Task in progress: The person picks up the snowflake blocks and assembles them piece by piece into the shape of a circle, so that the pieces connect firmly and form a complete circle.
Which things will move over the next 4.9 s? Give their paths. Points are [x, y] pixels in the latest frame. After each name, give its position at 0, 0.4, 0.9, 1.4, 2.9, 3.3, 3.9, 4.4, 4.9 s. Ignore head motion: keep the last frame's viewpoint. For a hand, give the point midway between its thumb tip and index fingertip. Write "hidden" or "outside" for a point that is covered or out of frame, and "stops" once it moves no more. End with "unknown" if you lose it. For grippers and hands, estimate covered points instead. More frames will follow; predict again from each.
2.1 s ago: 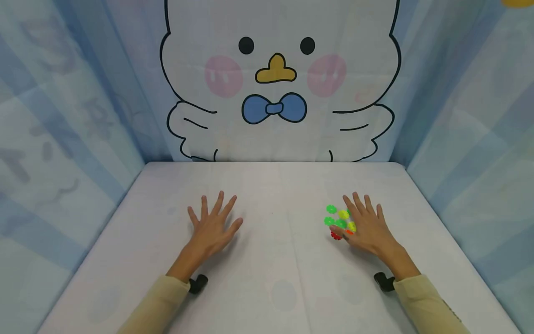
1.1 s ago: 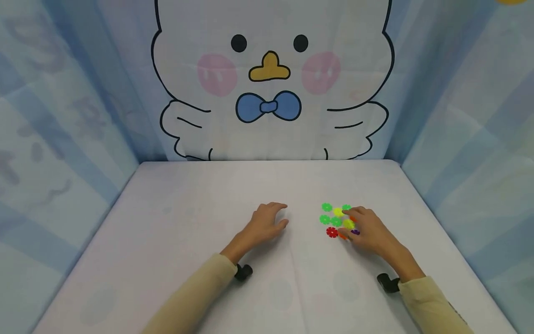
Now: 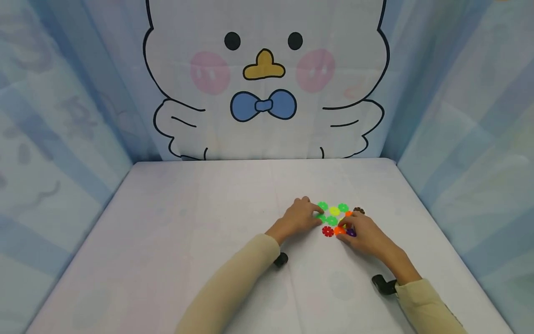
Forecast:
green snowflake block: [321, 218] [314, 217] [293, 215] [269, 215] [262, 211] stops
orange snowflake block: [340, 231] [339, 230] [325, 225] [295, 221] [271, 213] stops
left hand: [323, 218] [317, 217] [295, 215] [268, 215] [262, 211] [262, 212] [264, 212] [263, 209] [267, 218]
right hand: [338, 233] [338, 232] [327, 224] [299, 219] [274, 210] [273, 211] [273, 211] stops

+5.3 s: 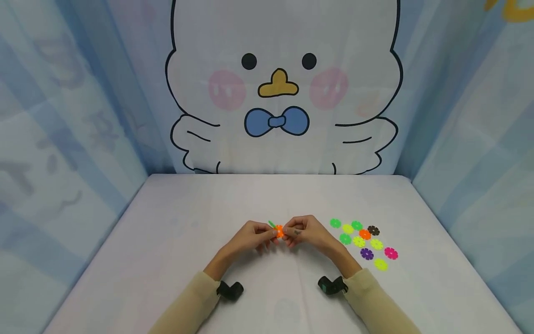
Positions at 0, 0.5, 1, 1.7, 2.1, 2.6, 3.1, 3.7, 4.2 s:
green snowflake block: [335, 223] [335, 223] [335, 223] [335, 223] [333, 222] [312, 223] [293, 228] [286, 230] [285, 230]
right hand: [284, 232] [286, 232] [323, 216] [337, 222] [336, 220] [315, 222] [297, 228] [290, 231] [288, 231]

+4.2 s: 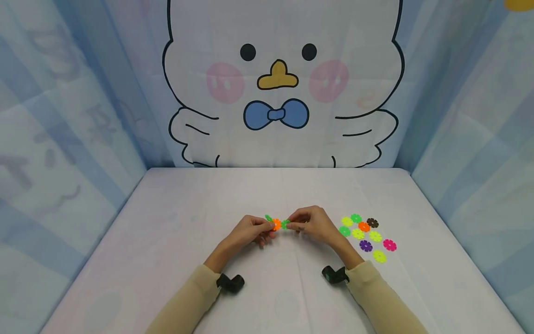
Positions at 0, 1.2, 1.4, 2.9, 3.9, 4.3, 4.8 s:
red snowflake block: [340, 242] [340, 242] [340, 242] [339, 241] [325, 232] [302, 224] [293, 226]
right hand: [288, 225] [286, 227] [285, 227] [340, 241] [325, 229] [305, 222] [296, 222]

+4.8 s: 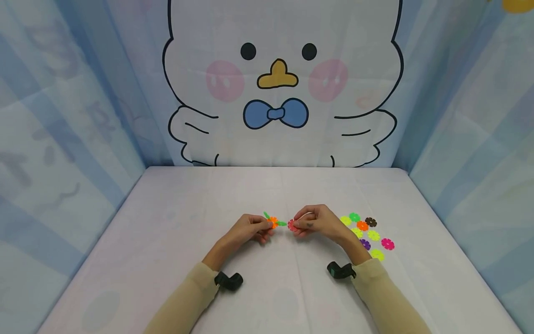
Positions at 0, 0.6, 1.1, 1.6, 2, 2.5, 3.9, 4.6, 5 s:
green snowflake block: [267, 215] [267, 215] [267, 215] [266, 216] [267, 213] [272, 207] stops
orange snowflake block: [274, 223] [274, 223] [273, 223] [273, 223] [272, 221] [272, 215] stops
red snowflake block: [292, 225] [290, 226] [289, 227] [287, 228] [287, 227] [284, 228] [278, 228] stops
green snowflake block: [355, 217] [355, 217] [355, 217] [355, 217] [355, 217] [355, 217] [354, 217] [348, 214] [313, 216]
right hand: [295, 221] [293, 224] [292, 227] [291, 228] [289, 226] [288, 226] [356, 216] [349, 212] [317, 215]

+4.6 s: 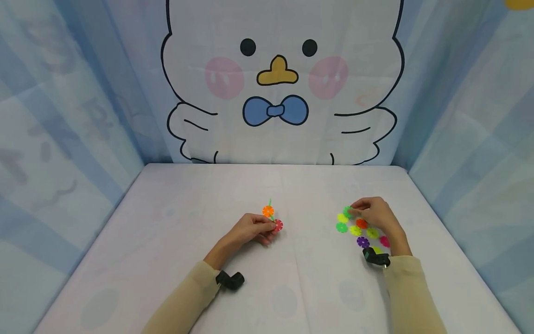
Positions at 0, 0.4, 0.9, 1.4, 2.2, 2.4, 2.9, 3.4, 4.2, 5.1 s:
green snowflake block: [348, 212] [313, 214] [290, 224] [287, 224] [284, 226] stops
right hand: [349, 210] [317, 213] [294, 223] [292, 225] [288, 228] [288, 227] [287, 228] [286, 225] [342, 215] [339, 211]

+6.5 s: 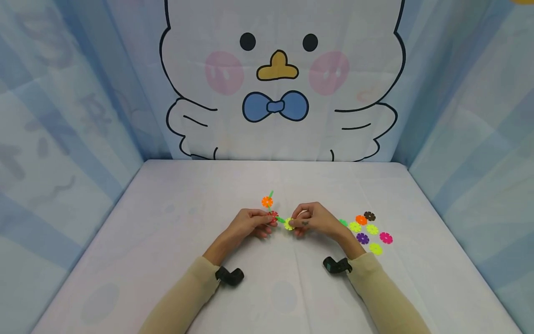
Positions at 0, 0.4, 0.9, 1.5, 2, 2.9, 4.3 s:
green snowflake block: [270, 210] [270, 209] [270, 208] [271, 207] [272, 202] stops
red snowflake block: [274, 217] [274, 217] [273, 217] [272, 214] [270, 210] [267, 206] [267, 206]
green snowflake block: [281, 220] [280, 220] [280, 220] [277, 219] [275, 216] [272, 213] [271, 213]
yellow snowflake block: [290, 224] [287, 224] [286, 224] [282, 225] [279, 223] stops
green snowflake block: [343, 223] [343, 223] [343, 223] [343, 223] [343, 223] [342, 224] [312, 221]
right hand: [291, 222] [290, 223] [289, 223] [286, 224] [284, 223] [334, 217] [316, 221]

